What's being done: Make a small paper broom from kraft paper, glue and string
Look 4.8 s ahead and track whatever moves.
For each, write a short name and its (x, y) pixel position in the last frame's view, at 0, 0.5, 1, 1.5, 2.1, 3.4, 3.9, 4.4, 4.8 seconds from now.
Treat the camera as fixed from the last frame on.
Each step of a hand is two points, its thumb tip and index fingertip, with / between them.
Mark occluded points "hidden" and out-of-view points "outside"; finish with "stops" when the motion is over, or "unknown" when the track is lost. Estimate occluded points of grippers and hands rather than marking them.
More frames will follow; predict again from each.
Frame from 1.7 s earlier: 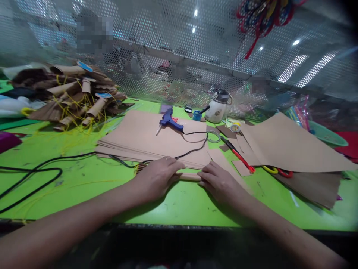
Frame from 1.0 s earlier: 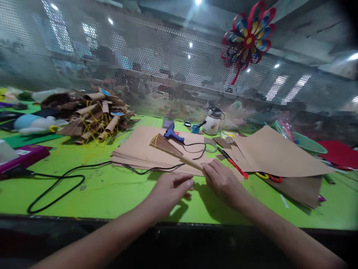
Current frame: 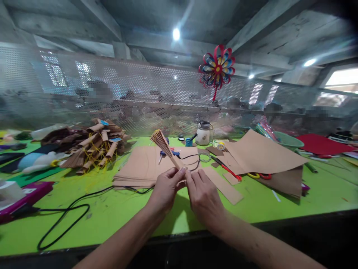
kraft paper broom with yellow string: (177, 165) (178, 157) (176, 160) (174, 162) (174, 170) (177, 162) stops
left hand: (188, 169)/(189, 170) (187, 161)/(187, 164) (179, 160)/(182, 167) (186, 166)/(183, 168) (179, 168)/(178, 168) (179, 166)/(181, 166) (180, 164)/(181, 165) (179, 162)/(181, 165) (178, 160)/(182, 165)
right hand: (191, 183)/(184, 171) (184, 177)/(181, 167) (183, 177)/(177, 171) (184, 177)/(179, 175) (196, 163)/(198, 168) (180, 180)/(183, 187) (179, 181)/(182, 188) (178, 183)/(181, 190) (178, 184)/(184, 190)

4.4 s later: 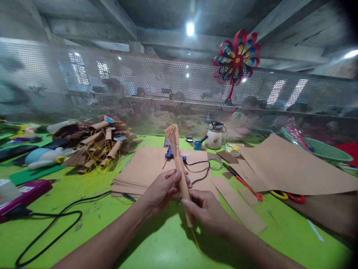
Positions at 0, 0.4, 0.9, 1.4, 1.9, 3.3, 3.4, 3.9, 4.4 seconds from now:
kraft paper broom with yellow string: (181, 172) (181, 172) (183, 174) (184, 173) (185, 175) (185, 180) (185, 179) (184, 178) (177, 171)
left hand: (184, 173)/(187, 176) (183, 171)/(189, 176) (188, 179)/(188, 181) (189, 180)/(190, 181) (191, 182)/(192, 183) (191, 184)/(190, 185) (191, 183)/(190, 185) (189, 181)/(190, 183) (182, 172)/(182, 172)
right hand: (182, 201)/(185, 209) (182, 201)/(189, 209) (187, 190)/(189, 207) (190, 185)/(186, 201) (189, 188)/(189, 201) (187, 197)/(187, 205) (187, 197)/(185, 204) (188, 195)/(187, 203) (197, 183)/(197, 194)

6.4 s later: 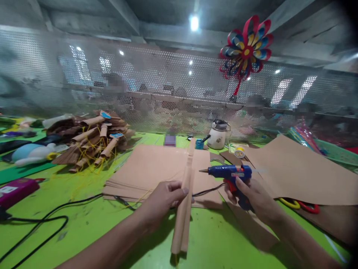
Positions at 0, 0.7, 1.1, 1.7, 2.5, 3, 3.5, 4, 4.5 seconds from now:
blue hot glue gun: (232, 174) (224, 170) (224, 170) (228, 170) (228, 173) (229, 171) (226, 173) (231, 170) (222, 176)
left hand: (193, 190)/(191, 198) (195, 192)/(200, 196) (196, 193)/(199, 198) (199, 194)/(200, 196) (196, 193)/(201, 192) (198, 194)/(202, 194) (197, 193)/(202, 193) (199, 196)/(203, 194) (194, 191)/(196, 191)
right hand: (233, 177)/(226, 186) (232, 182)/(229, 195) (232, 182)/(233, 199) (234, 182)/(235, 199) (233, 185)/(230, 198) (233, 183)/(230, 198) (232, 186)/(225, 198) (233, 181)/(227, 190) (230, 192)/(229, 208)

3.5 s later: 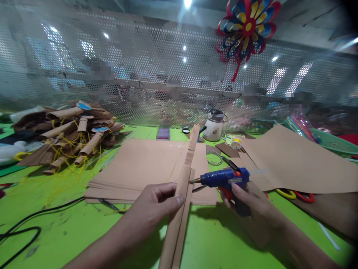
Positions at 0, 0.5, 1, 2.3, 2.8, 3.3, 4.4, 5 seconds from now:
kraft paper broom with yellow string: (183, 187) (185, 187) (180, 188) (178, 192) (177, 194) (173, 193) stops
blue hot glue gun: (227, 179) (230, 173) (225, 184) (230, 188) (226, 189) (228, 207) (230, 209) (231, 209)
left hand: (191, 197)/(196, 193) (193, 200)/(198, 195) (187, 194)/(190, 192) (186, 193)/(185, 198) (185, 193)/(183, 198) (182, 188)/(170, 204) (178, 187)/(174, 196) (180, 186)/(170, 196)
right hand: (231, 184)/(223, 197) (232, 179)/(224, 187) (229, 191)/(226, 207) (229, 200)/(225, 208) (228, 200)/(231, 214) (229, 223)/(225, 225) (232, 225)/(227, 226) (231, 224)/(228, 227)

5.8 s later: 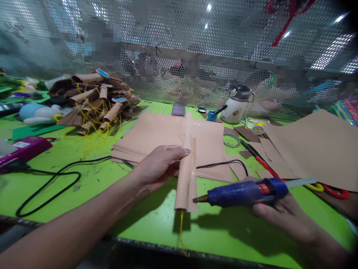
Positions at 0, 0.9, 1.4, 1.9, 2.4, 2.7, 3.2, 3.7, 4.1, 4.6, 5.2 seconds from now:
blue hot glue gun: (249, 193) (246, 189) (246, 188) (245, 178) (242, 181) (241, 182) (243, 191) (237, 185) (238, 189) (243, 188) (238, 183)
left hand: (194, 153)/(186, 161) (189, 148)/(188, 153) (188, 148)/(187, 151) (193, 152)/(190, 159) (194, 155)/(192, 162) (192, 153)/(185, 161) (189, 150)/(184, 156) (191, 151)/(185, 158) (189, 150)/(185, 155) (189, 149)/(184, 155) (186, 147)/(184, 149)
right hand: (250, 206)/(235, 195) (248, 203)/(229, 189) (249, 200)/(235, 195) (246, 191)/(238, 195) unknown

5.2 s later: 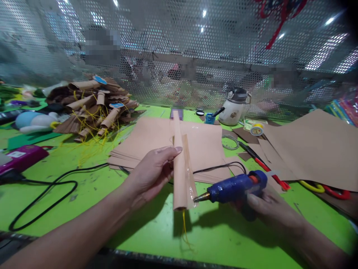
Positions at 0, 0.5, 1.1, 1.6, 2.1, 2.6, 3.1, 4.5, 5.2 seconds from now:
kraft paper broom with yellow string: (180, 158) (183, 161) (188, 169) (186, 169) (185, 169) (185, 168) (185, 167) (180, 160) (183, 163)
blue hot glue gun: (238, 188) (237, 177) (237, 169) (238, 173) (239, 181) (238, 185) (239, 184) (238, 193) (239, 184)
left hand: (183, 152)/(182, 155) (187, 155)/(191, 156) (193, 159)/(195, 164) (192, 159)/(194, 165) (192, 161)/(194, 166) (191, 160)/(192, 165) (190, 160)/(190, 165) (185, 155)/(184, 157) (189, 157)/(189, 161)
right hand: (245, 198)/(233, 204) (242, 187)/(231, 193) (241, 178)/(230, 182) (242, 182)/(233, 188) (244, 189)/(235, 193) (244, 194)/(234, 201) (245, 194)/(239, 201) (249, 203)/(235, 211) (246, 196)/(232, 200)

